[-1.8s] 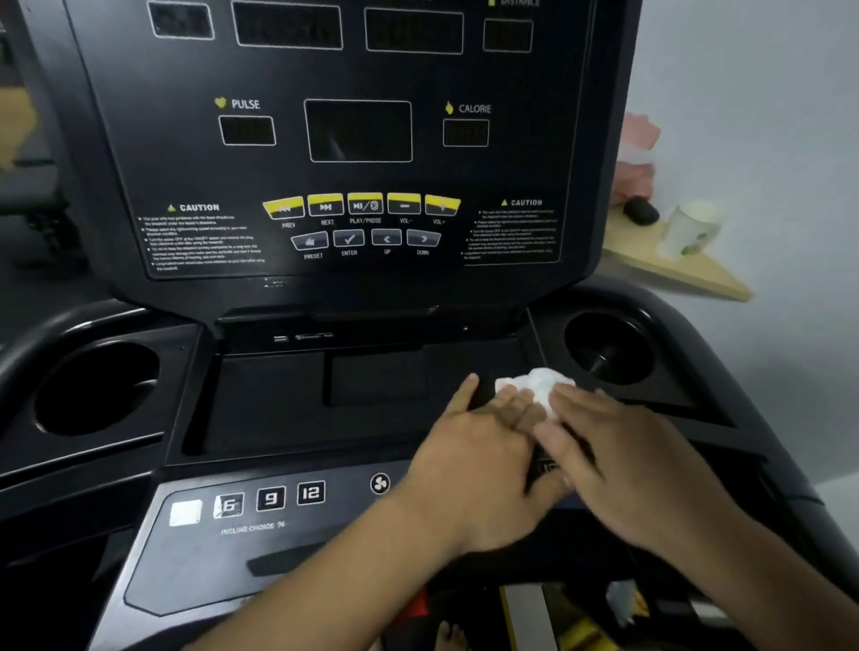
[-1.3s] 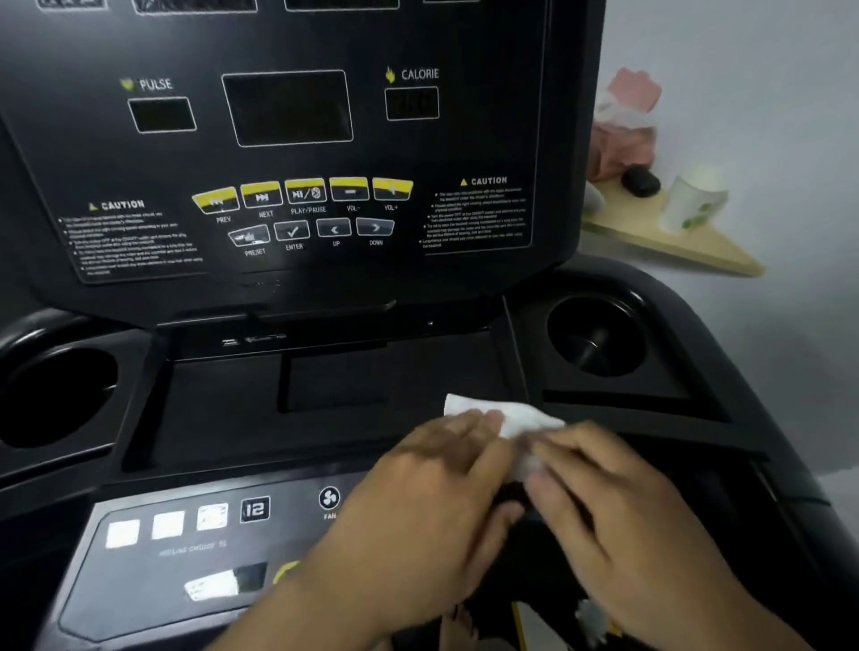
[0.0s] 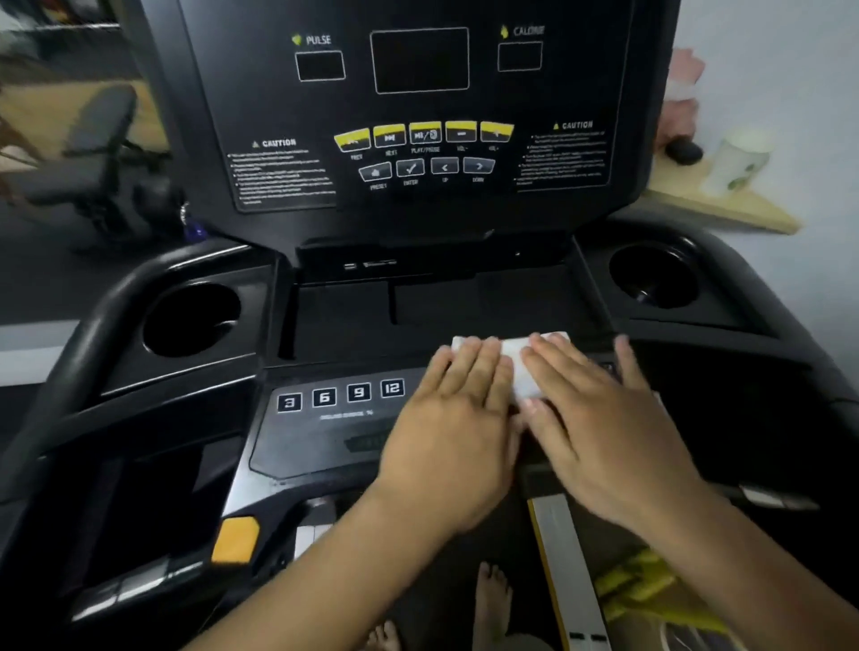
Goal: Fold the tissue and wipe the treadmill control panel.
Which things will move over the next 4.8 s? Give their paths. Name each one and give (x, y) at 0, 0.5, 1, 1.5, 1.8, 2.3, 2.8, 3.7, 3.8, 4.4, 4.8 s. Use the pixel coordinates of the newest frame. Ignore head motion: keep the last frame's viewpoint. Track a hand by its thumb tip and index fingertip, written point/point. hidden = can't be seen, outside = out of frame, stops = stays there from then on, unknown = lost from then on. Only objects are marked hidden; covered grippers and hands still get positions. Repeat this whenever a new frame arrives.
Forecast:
white tissue: (514, 362) (296, 375) (484, 352) (287, 381) (280, 368) (329, 362) (359, 354) (415, 344) (424, 359) (470, 345) (507, 341)
left hand: (512, 407)/(495, 357) (286, 434)/(293, 382) (476, 403)/(470, 361) (296, 425)/(297, 372) (290, 409)/(296, 359) (334, 411)/(335, 368) (367, 393)/(361, 351) (424, 399)/(419, 346) (434, 427)/(430, 374) (482, 405)/(478, 349) (514, 407)/(509, 358)
right hand: (529, 392)/(528, 349) (281, 403)/(313, 360) (489, 373)/(492, 354) (261, 424)/(288, 361) (269, 410)/(295, 348) (323, 407)/(335, 352) (359, 387)/(371, 338) (424, 378)/(425, 335) (431, 401)/(431, 350) (484, 383)/(478, 335) (525, 373)/(514, 330)

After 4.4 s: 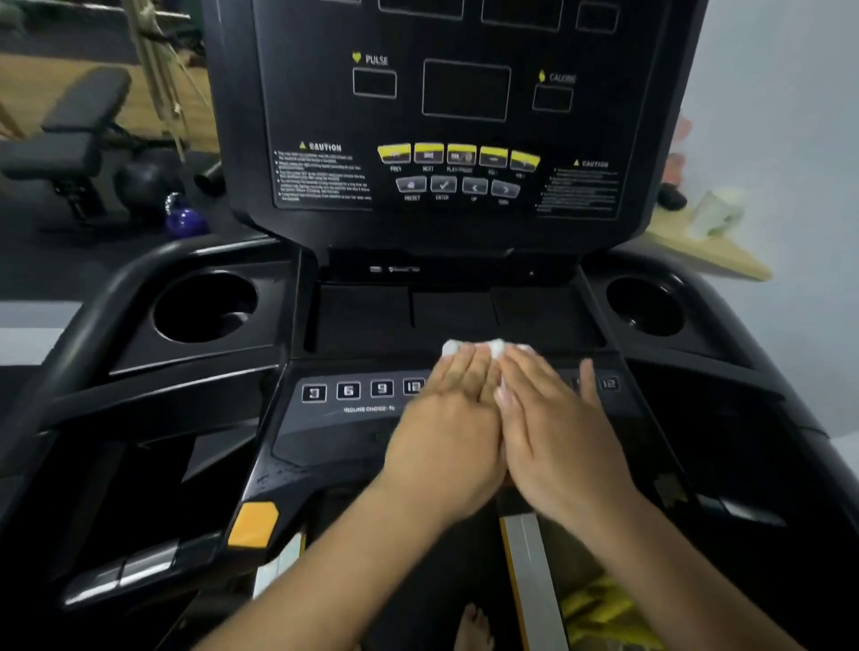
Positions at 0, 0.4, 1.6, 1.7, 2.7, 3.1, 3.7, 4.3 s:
white tissue: (493, 352) (526, 350) (605, 371) (602, 354) (494, 385) (429, 359) (346, 366) (288, 378)
left hand: (502, 407)/(497, 357) (531, 412)/(523, 368) (604, 438)/(603, 388) (603, 420)/(604, 369) (488, 440)/(480, 394) (425, 410)/(426, 369) (336, 422)/(342, 377) (283, 430)/(306, 374)
right hand: (510, 386)/(497, 344) (548, 380)/(530, 342) (626, 404)/(604, 370) (627, 387)/(609, 354) (497, 419)/(501, 378) (431, 395)/(438, 344) (321, 417)/(350, 358) (260, 429)/(287, 364)

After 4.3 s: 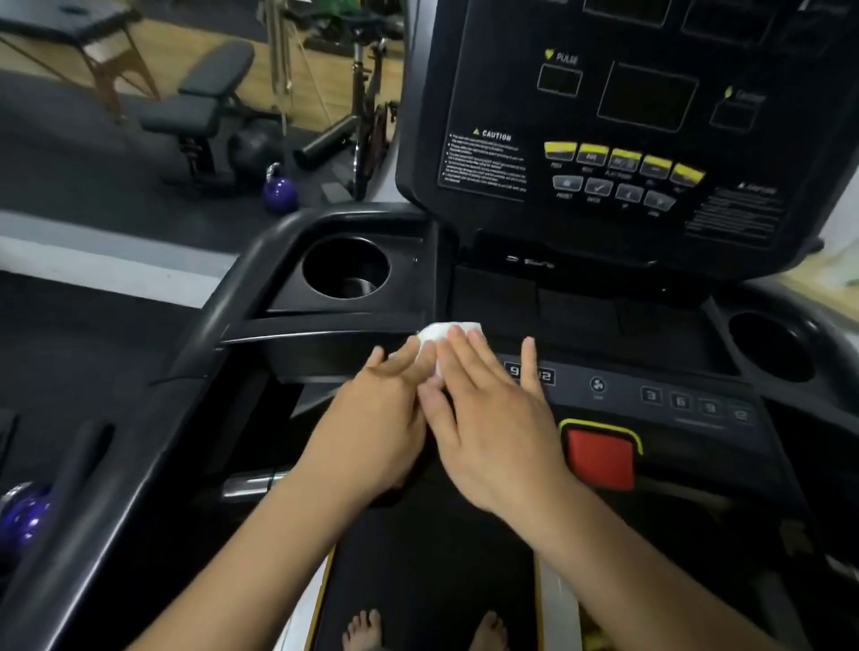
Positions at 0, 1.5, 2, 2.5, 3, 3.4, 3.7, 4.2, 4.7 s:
white tissue: (440, 342) (423, 397) (467, 416) (529, 420) (585, 397) (629, 429) (658, 430) (705, 422) (769, 441)
left hand: (424, 388)/(449, 342) (402, 465)/(408, 412) (464, 490)/(458, 425) (516, 473)/(515, 439) (570, 481)/(567, 419) (598, 478)/(598, 430) (638, 456)/(622, 422) (705, 477)/(695, 419) (745, 498)/(795, 428)
right hand: (428, 381)/(438, 330) (418, 459)/(428, 404) (484, 513)/(468, 426) (552, 518)/(529, 425) (610, 484)/(593, 408) (658, 525)/(635, 432) (687, 535)/(662, 442) (716, 509)/(703, 435) (765, 516)/(759, 440)

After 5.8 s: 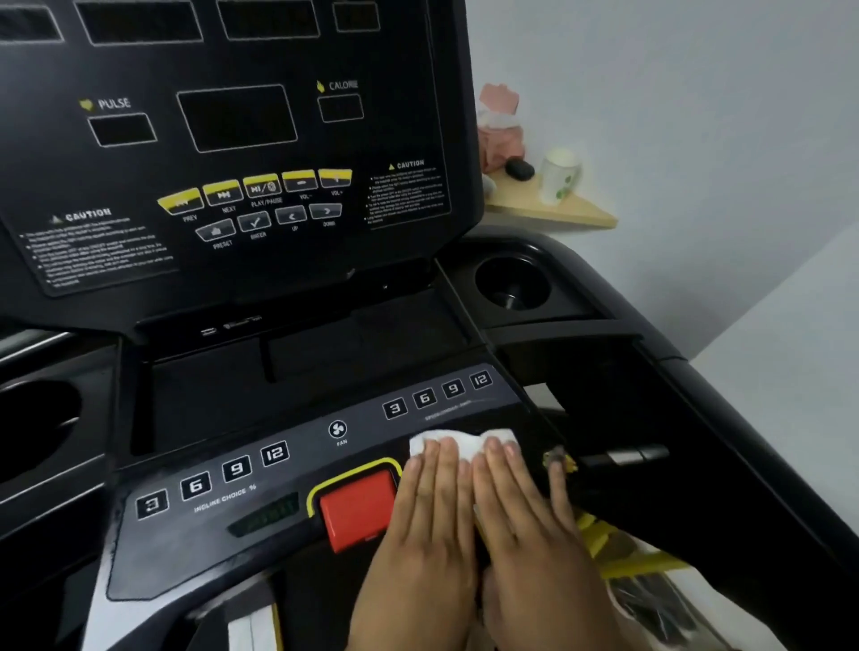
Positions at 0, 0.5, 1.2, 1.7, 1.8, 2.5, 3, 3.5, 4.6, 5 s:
white tissue: (467, 447) (422, 387) (325, 420) (93, 583) (120, 626) (93, 591) (161, 498) (449, 364) (135, 598) (182, 465)
left hand: (455, 509)/(448, 444) (451, 474)/(425, 398) (381, 496)/(315, 416) outside/(113, 604) outside outside/(104, 609) (210, 586)/(169, 510) (479, 440)/(455, 356) outside/(133, 628) (277, 588)/(208, 493)
right hand: (480, 548)/(476, 455) (445, 493)/(438, 400) (373, 462)/(337, 386) outside/(116, 576) outside/(151, 640) outside/(119, 584) (212, 567)/(198, 487) (479, 418)/(468, 365) outside/(153, 596) (193, 529)/(199, 472)

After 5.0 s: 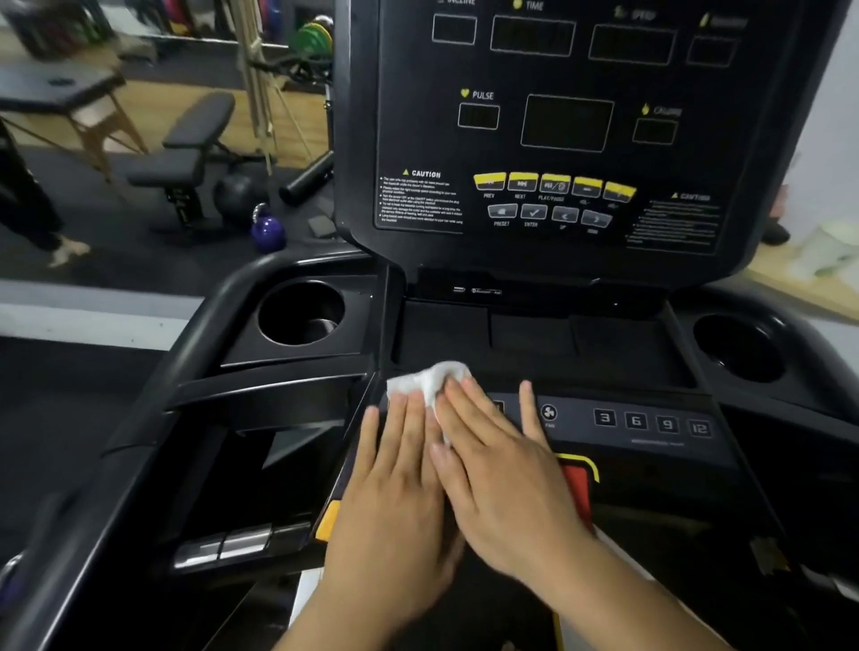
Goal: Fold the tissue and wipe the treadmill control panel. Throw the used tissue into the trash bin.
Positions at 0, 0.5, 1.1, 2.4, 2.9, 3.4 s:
white tissue: (429, 385) (693, 397) (575, 411) hidden hidden hidden
left hand: (463, 517)/(435, 416) (709, 514)/(715, 408) (561, 494)/(539, 435) unknown
right hand: (440, 436)/(436, 397) (712, 443)/(701, 407) (580, 452)/(578, 413) unknown

